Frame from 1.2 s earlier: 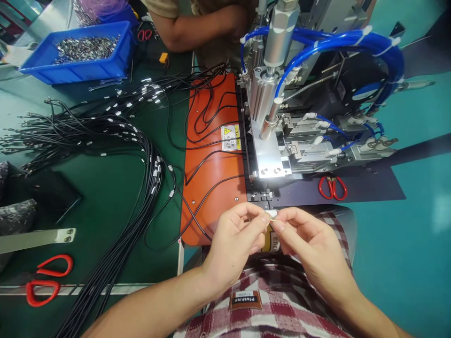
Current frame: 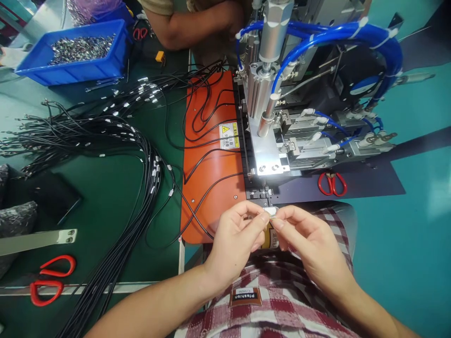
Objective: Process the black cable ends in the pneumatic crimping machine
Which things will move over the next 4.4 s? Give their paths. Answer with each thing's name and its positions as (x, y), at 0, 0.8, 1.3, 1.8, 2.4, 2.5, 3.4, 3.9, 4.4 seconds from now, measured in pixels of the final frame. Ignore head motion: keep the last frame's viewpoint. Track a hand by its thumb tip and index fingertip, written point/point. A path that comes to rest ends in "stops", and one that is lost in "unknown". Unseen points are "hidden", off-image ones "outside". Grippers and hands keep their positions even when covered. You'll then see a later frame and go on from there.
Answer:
black cable with white tag: (179, 191) (181, 190) (176, 192) (167, 193) (168, 193) (168, 194) (165, 193) stops
left hand: (270, 212)/(266, 220) (281, 216)/(273, 218) (266, 206)/(269, 207) (261, 200)/(265, 195) stops
right hand: (274, 219)/(277, 228) (279, 215)/(283, 229) (279, 196)/(283, 208) (273, 187)/(279, 197) (273, 188)/(277, 197) (273, 189)/(277, 196) (275, 189)/(276, 192) (275, 189)/(276, 195) (275, 188)/(273, 191)

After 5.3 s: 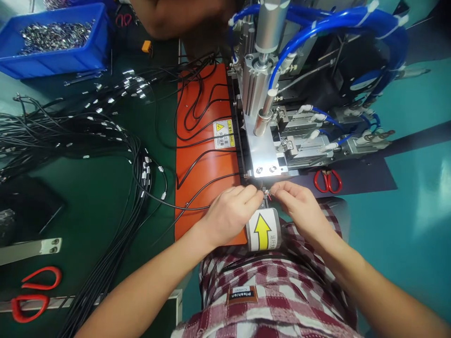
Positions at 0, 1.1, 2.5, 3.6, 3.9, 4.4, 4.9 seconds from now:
black cable with white tag: (153, 197) (153, 197) (154, 197) (165, 181) (168, 173) stops
left hand: (256, 201)/(260, 198) (257, 200)/(259, 197) (256, 207)/(263, 194) (219, 225)/(222, 200) (218, 198)/(222, 181) (101, 271)/(93, 259) (77, 329)/(109, 296)
right hand: (270, 188)/(271, 195) (272, 190)/(275, 201) (270, 185)/(274, 200) (322, 201)/(305, 207) unknown

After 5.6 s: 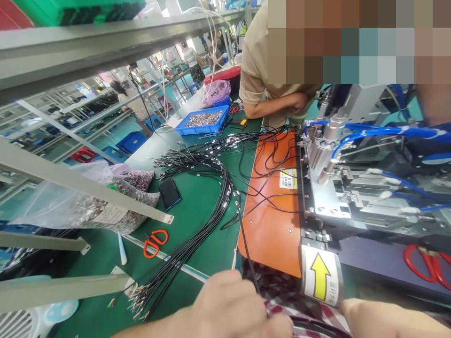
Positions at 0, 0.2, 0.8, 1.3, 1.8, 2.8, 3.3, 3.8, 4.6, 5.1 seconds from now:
black cable with white tag: (245, 242) (238, 244) (219, 250) (248, 248) (246, 256) (239, 227) (239, 227) (237, 228) (238, 230) (240, 227)
left hand: (267, 308)/(273, 294) (246, 228)/(241, 206) (219, 216)/(217, 214) (256, 215)/(261, 219) (285, 280)/(290, 249) (330, 246)/(337, 234) (330, 252)/(341, 243) (326, 255)/(336, 243) (334, 240)/(328, 249) (333, 240)/(331, 247)

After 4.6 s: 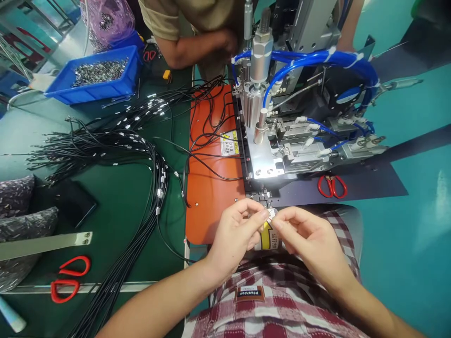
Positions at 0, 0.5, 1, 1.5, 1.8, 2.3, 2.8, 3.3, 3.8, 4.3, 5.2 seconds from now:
left hand: (270, 209)/(266, 219) (269, 210)/(268, 217) (268, 211)/(267, 218) (268, 211)/(264, 218) (269, 214)/(267, 225) (271, 215)/(266, 218) (272, 220)/(268, 224) (273, 219)/(268, 222) (278, 224)/(272, 226) (282, 230)/(274, 233) (276, 225)/(268, 229)
right hand: (274, 220)/(275, 230) (273, 218)/(273, 228) (272, 221)/(270, 235) (266, 225)/(270, 235) (263, 223)/(268, 235) (274, 224)/(273, 226) (273, 221)/(275, 231) (274, 222)/(275, 228) (277, 217)/(280, 229) (278, 223)/(284, 234) (274, 226)/(279, 237)

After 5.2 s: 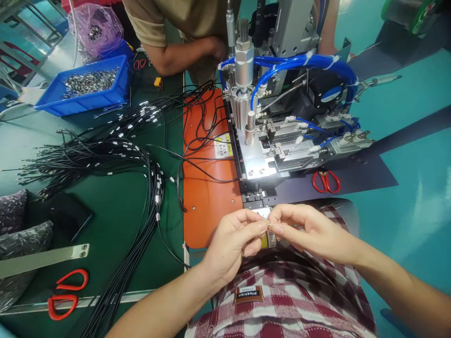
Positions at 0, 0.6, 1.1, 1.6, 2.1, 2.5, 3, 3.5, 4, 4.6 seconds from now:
left hand: (270, 223)/(264, 228) (280, 234)/(269, 237) (274, 231)/(266, 234) (265, 223)/(265, 228) (264, 224)/(263, 229) (265, 221)/(261, 226) (267, 222)/(263, 228) (273, 231)/(266, 234) (263, 218)/(258, 223) (263, 217)/(258, 224)
right hand: (268, 225)/(274, 236) (287, 231)/(290, 243) (284, 236)/(286, 236) (270, 222)/(270, 230) (268, 223)/(270, 234) (266, 229)/(266, 237) (267, 224)/(270, 233) (273, 223)/(279, 234) (271, 216)/(269, 222) (266, 218)/(266, 219)

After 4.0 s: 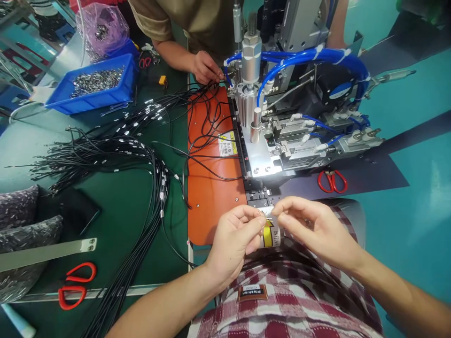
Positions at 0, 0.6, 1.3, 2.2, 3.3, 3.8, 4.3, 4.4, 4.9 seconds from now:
black cable with white tag: (168, 238) (167, 239) (165, 238) (172, 240) (157, 227) (157, 225) stops
left hand: (268, 215)/(263, 221) (268, 214)/(263, 221) (280, 227)/(275, 228) (288, 227)/(280, 236) (253, 199)/(262, 191) stops
right hand: (276, 214)/(273, 219) (271, 216)/(270, 216) (271, 218)/(281, 235) (290, 230)/(288, 239) (270, 186)/(276, 196) stops

